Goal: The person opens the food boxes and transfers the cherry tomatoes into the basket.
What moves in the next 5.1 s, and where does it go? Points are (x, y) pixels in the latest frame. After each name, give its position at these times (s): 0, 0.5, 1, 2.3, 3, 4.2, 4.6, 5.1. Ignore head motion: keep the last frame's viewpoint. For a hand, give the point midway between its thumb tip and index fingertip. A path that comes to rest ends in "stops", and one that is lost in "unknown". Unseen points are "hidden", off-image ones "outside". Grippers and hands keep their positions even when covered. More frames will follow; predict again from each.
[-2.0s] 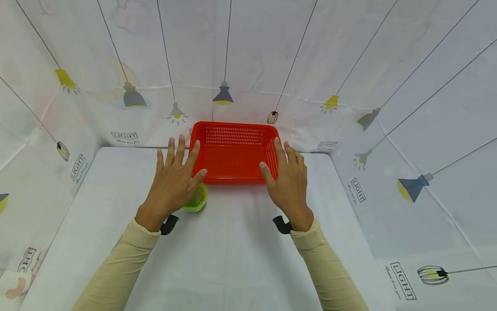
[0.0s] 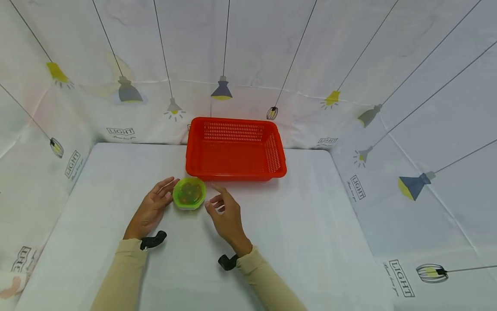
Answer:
green plastic lid: (189, 193) (189, 193) (189, 191) (195, 192) (222, 194) (240, 198) stops
left hand: (179, 186) (180, 189) (182, 189) (183, 189) (184, 189) (189, 194) stops
right hand: (215, 193) (206, 198) (204, 199) (210, 201) (236, 204) (254, 206) (256, 205) (251, 202)

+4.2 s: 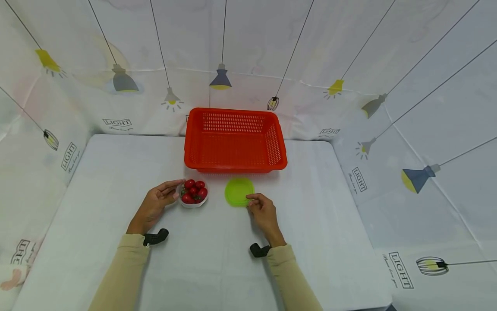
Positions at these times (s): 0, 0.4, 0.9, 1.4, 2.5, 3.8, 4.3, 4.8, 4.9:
red cherry tomato: (193, 191) (193, 191) (193, 191) (193, 191) (193, 191) (192, 191) (193, 189) (199, 183) (199, 182)
right hand: (254, 199) (256, 199) (251, 195) (226, 193) (206, 193) (207, 189) (209, 184) (213, 177) (214, 176)

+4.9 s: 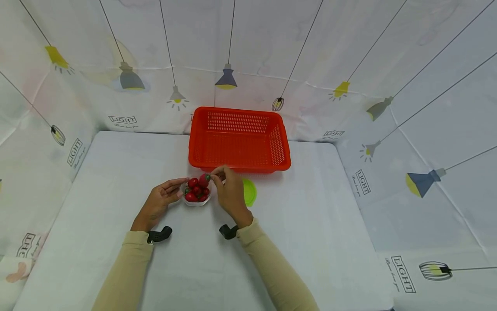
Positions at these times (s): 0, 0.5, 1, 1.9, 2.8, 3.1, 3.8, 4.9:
red cherry tomato: (204, 181) (210, 169) (215, 158) (218, 144) (213, 136) (214, 136) (211, 138) (208, 143)
right hand: (218, 175) (226, 165) (231, 155) (233, 140) (228, 133) (228, 132) (224, 134) (221, 139)

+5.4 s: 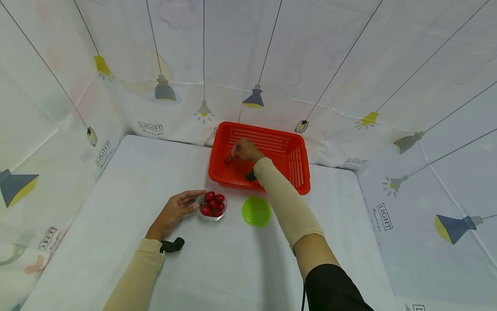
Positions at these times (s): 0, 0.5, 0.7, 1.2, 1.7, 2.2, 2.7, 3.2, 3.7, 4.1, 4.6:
right hand: (240, 156) (239, 156) (239, 156) (237, 155) (237, 147) (229, 145) (225, 161) (220, 189) (216, 204) (214, 205) (211, 208)

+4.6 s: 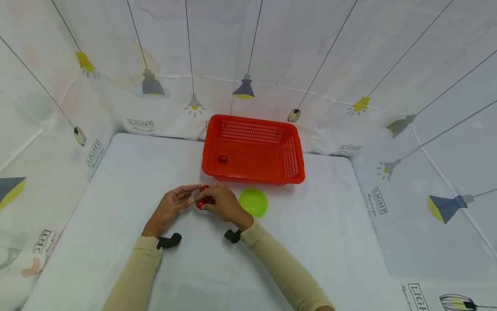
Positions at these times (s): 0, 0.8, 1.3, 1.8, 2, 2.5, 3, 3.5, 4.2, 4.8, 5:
red cherry tomato: (200, 205) (200, 205) (200, 204) (200, 202) (199, 200) (201, 197) (204, 191) (208, 182) (221, 163) (230, 151) (232, 148)
right hand: (206, 203) (207, 202) (206, 202) (206, 201) (206, 200) (209, 197) (212, 192) (215, 183) (227, 163) (237, 151) (239, 147)

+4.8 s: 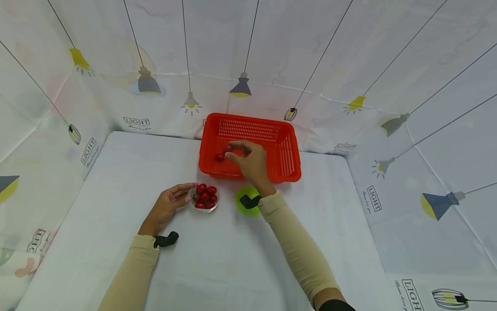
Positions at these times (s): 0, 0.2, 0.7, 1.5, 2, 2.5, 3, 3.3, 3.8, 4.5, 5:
red cherry tomato: (227, 149) (229, 146) (230, 139) (226, 136) (224, 136) (223, 139) (223, 143) (224, 145) (223, 150) (220, 152) (219, 153)
right hand: (234, 149) (236, 146) (237, 139) (233, 135) (232, 137) (231, 139) (231, 142) (231, 144) (230, 147) (226, 149) (225, 150)

